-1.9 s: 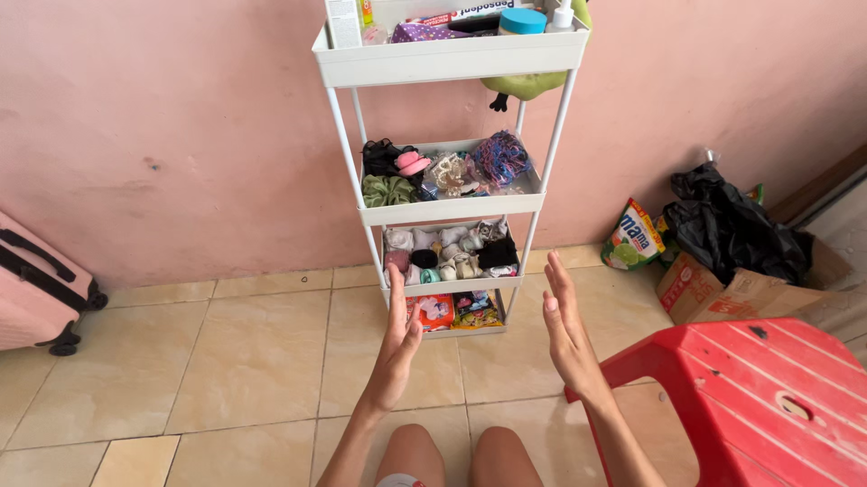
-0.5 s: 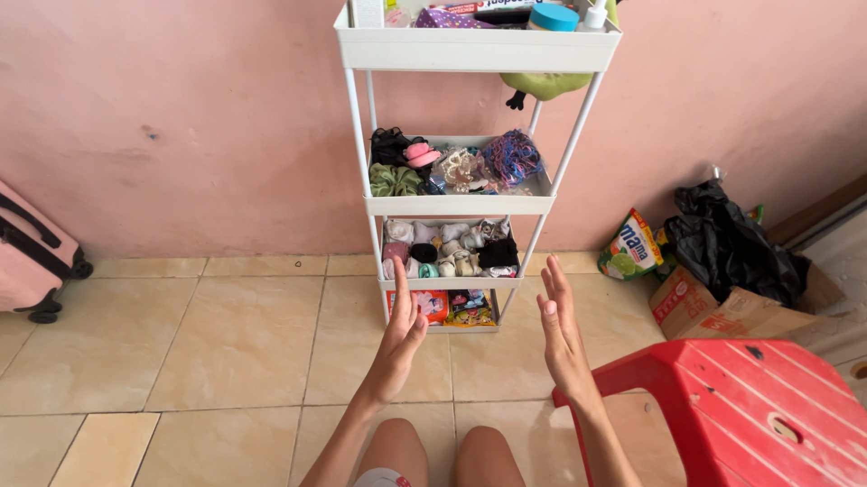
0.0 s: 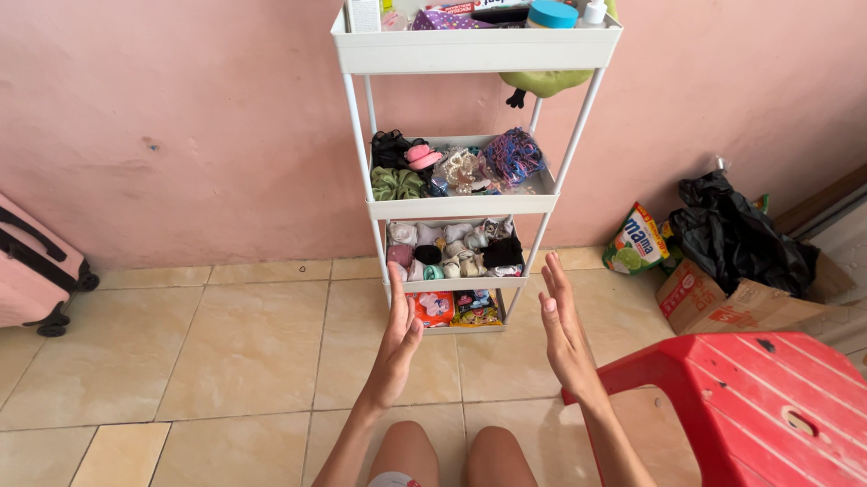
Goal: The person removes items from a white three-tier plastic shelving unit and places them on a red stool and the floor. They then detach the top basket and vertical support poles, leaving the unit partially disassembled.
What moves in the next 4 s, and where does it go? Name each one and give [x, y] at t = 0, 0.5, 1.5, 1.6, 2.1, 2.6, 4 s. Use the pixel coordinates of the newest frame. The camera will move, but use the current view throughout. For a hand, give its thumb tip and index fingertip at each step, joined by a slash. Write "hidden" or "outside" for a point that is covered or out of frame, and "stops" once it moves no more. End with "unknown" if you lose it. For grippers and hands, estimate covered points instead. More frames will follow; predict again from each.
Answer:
left hand: [417, 317]/[391, 265] [397, 288]/[363, 258] [370, 133]/[340, 106] [370, 112]/[336, 81] [355, 10]/outside outside [380, 274]/[378, 267]
right hand: [549, 298]/[552, 257] [565, 271]/[569, 238] [592, 99]/[600, 81] [597, 77]/[609, 55] outside outside [521, 251]/[518, 250]

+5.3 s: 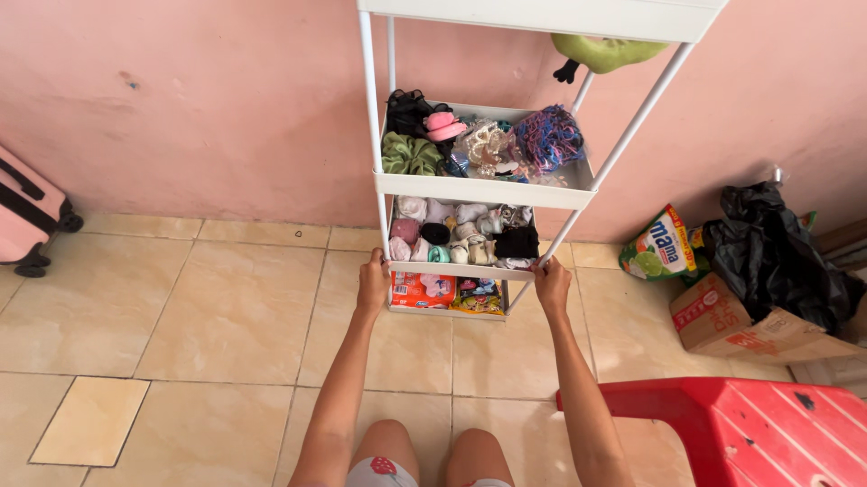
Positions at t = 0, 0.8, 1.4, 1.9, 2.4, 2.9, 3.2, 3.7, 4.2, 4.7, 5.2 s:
small white carton: outside outside outside outside outside outside outside [864, 432] [866, 440] [851, 437] [865, 451]
left hand: [389, 260]/[385, 256] [390, 261]/[387, 254] outside outside outside [846, 154]/[848, 81] [849, 385]/[865, 339] [827, 440]/[852, 412] [824, 437]/[856, 415] [793, 443]/[839, 408] [833, 345]/[862, 293]
right hand: [535, 265]/[538, 264] [537, 262]/[538, 261] outside outside outside outside outside outside outside [864, 458]/outside outside

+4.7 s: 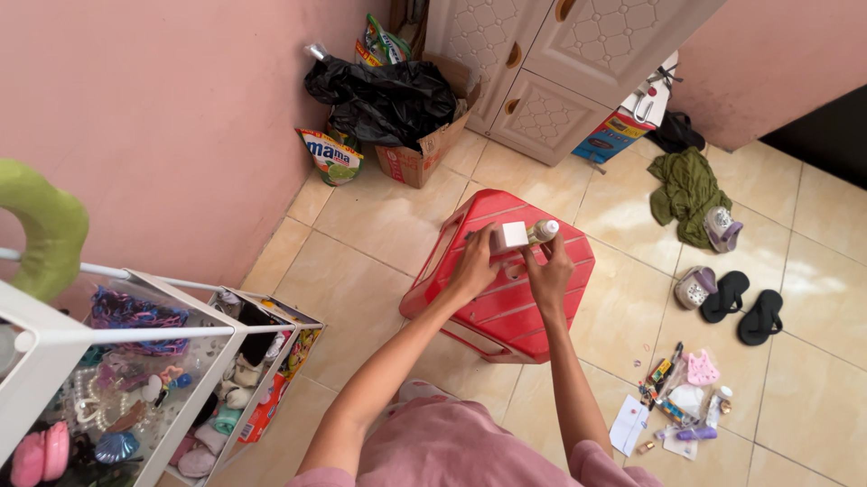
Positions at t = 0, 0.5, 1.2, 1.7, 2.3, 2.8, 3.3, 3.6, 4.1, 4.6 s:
yellow bottle with white cap: [542, 233] [549, 231] [559, 229] stops
green plush headband: [49, 219] [49, 219] [49, 219] [54, 71] [566, 328] [575, 282] [564, 270] [560, 281] stops
left hand: [501, 265]/[494, 224] [430, 304]/[405, 260] outside [204, 468]/[214, 455] [381, 343]/[390, 339] [467, 351]/[472, 349] [439, 354]/[445, 350] [353, 382]/[355, 372] outside outside
right hand: [522, 245]/[540, 230] [510, 242]/[519, 215] [140, 225]/[121, 181] [131, 106]/[149, 58] [569, 360]/[550, 326] [579, 306]/[556, 277] [572, 301]/[571, 267] [410, 296]/[400, 290] outside [10, 341]/outside

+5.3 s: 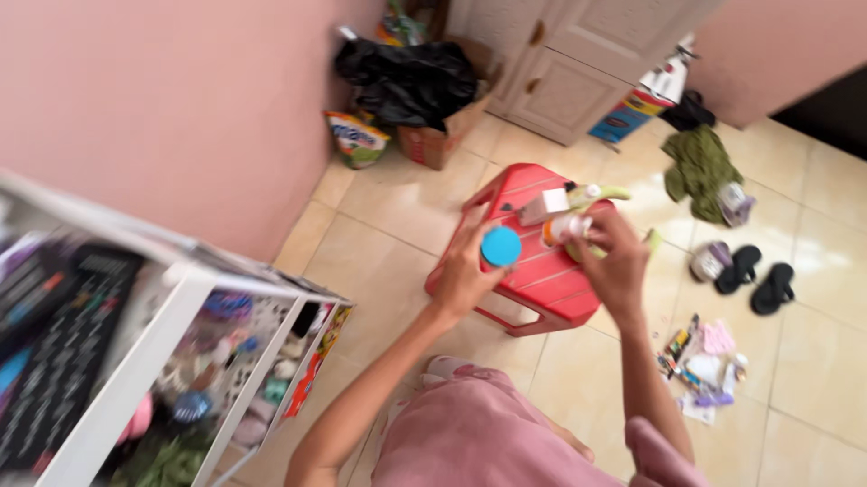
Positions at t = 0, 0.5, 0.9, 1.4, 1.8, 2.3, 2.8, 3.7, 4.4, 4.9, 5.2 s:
jar with blue lid: [500, 246] [524, 250] [530, 243] stops
small white-capped dropper bottle: [566, 229] [554, 243] [561, 237] stops
Pepsodent toothpaste tube: outside outside outside outside outside outside outside [569, 246] [567, 283] [566, 280] [572, 275]
small clear and pink case: outside outside outside outside outside outside outside [471, 279] [515, 221] [519, 224] [522, 219]
left hand: [516, 269]/[499, 224] [532, 266]/[521, 231] [530, 273]/[515, 227] [347, 269]/[295, 238] outside outside outside [476, 286]/[474, 263] [519, 231]/[513, 213] [512, 236]/[513, 211] [487, 240]/[493, 218]
right hand: [569, 232]/[582, 214] [554, 247]/[559, 233] [570, 245]/[588, 226] [348, 208]/[337, 199] [43, 282]/outside [28, 222]/outside outside [616, 269]/[621, 255] [607, 287]/[600, 273] [606, 292]/[597, 270] [610, 245]/[592, 228]

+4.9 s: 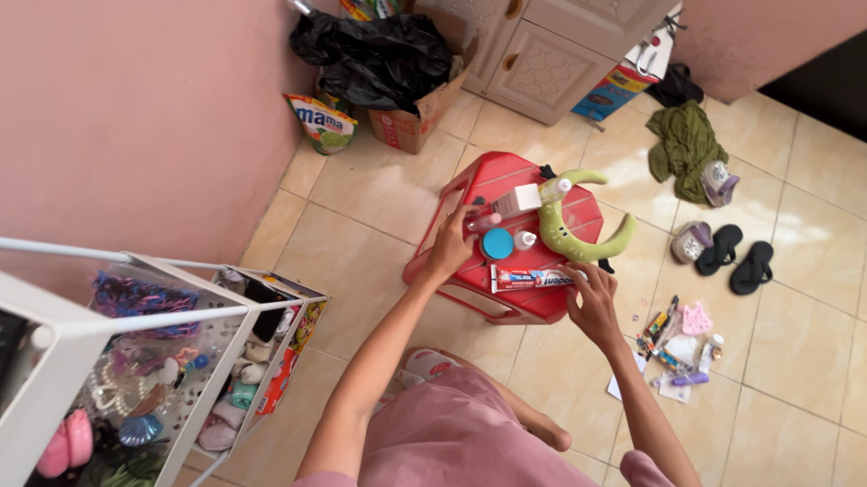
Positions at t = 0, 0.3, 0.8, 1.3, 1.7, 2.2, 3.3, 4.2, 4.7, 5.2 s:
Pepsodent toothpaste tube: [534, 279] [597, 268] stops
purple polka-dot pouch: outside outside outside outside outside outside [531, 310] [555, 258] [563, 253] [562, 254]
black remote with green buttons: outside outside outside outside outside outside [528, 347] [595, 224] [588, 198] [593, 196]
black remote with white buttons: outside outside outside outside outside outside [509, 356] [580, 216] [580, 202] [614, 217]
left hand: [476, 234]/[476, 208] [442, 248]/[446, 225] outside outside outside outside [495, 351]/[504, 295] [544, 294]/[547, 258] [523, 305]/[542, 278] [505, 296]/[530, 278]
right hand: [572, 293]/[563, 270] [571, 253]/[550, 236] outside outside [10, 424]/outside outside [547, 342]/[528, 314] [591, 242]/[603, 216] [601, 219]/[586, 188] [589, 218]/[590, 192]

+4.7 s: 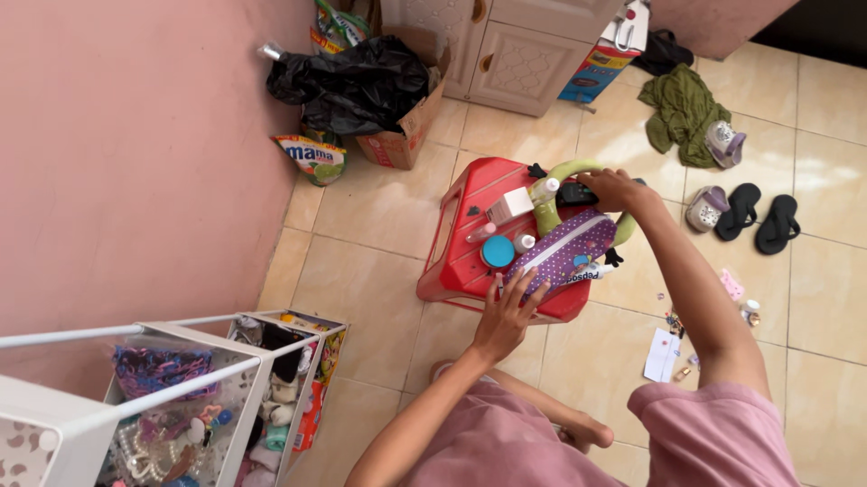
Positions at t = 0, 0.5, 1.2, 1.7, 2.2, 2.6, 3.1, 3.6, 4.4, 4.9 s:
black remote with green buttons: [583, 191] [586, 190] [584, 179] [601, 188] [600, 194] [592, 196] [581, 192] [581, 192] hidden hidden
black remote with white buttons: [572, 199] [606, 211] [602, 210] [599, 220] [585, 212] [585, 212] [585, 212] [585, 212] hidden hidden
white perforated plastic basket: [47, 440] [47, 440] [47, 440] [47, 440] [47, 440] [47, 440] [47, 440] [47, 440] [47, 440] [43, 405]
left hand: [531, 312]/[545, 284] [512, 305]/[533, 284] [514, 308]/[534, 288] [518, 312]/[537, 290] [511, 319]/[516, 292] [503, 322]/[507, 292] [492, 322]/[494, 293] [280, 467]/[263, 463] outside outside
right hand: [599, 209]/[578, 182] [585, 213]/[582, 186] [576, 201]/[585, 179] [580, 196]/[596, 198] [586, 193]/[588, 179] [588, 186]/[588, 176] [596, 170]/[590, 170] [205, 389]/[207, 382] outside outside

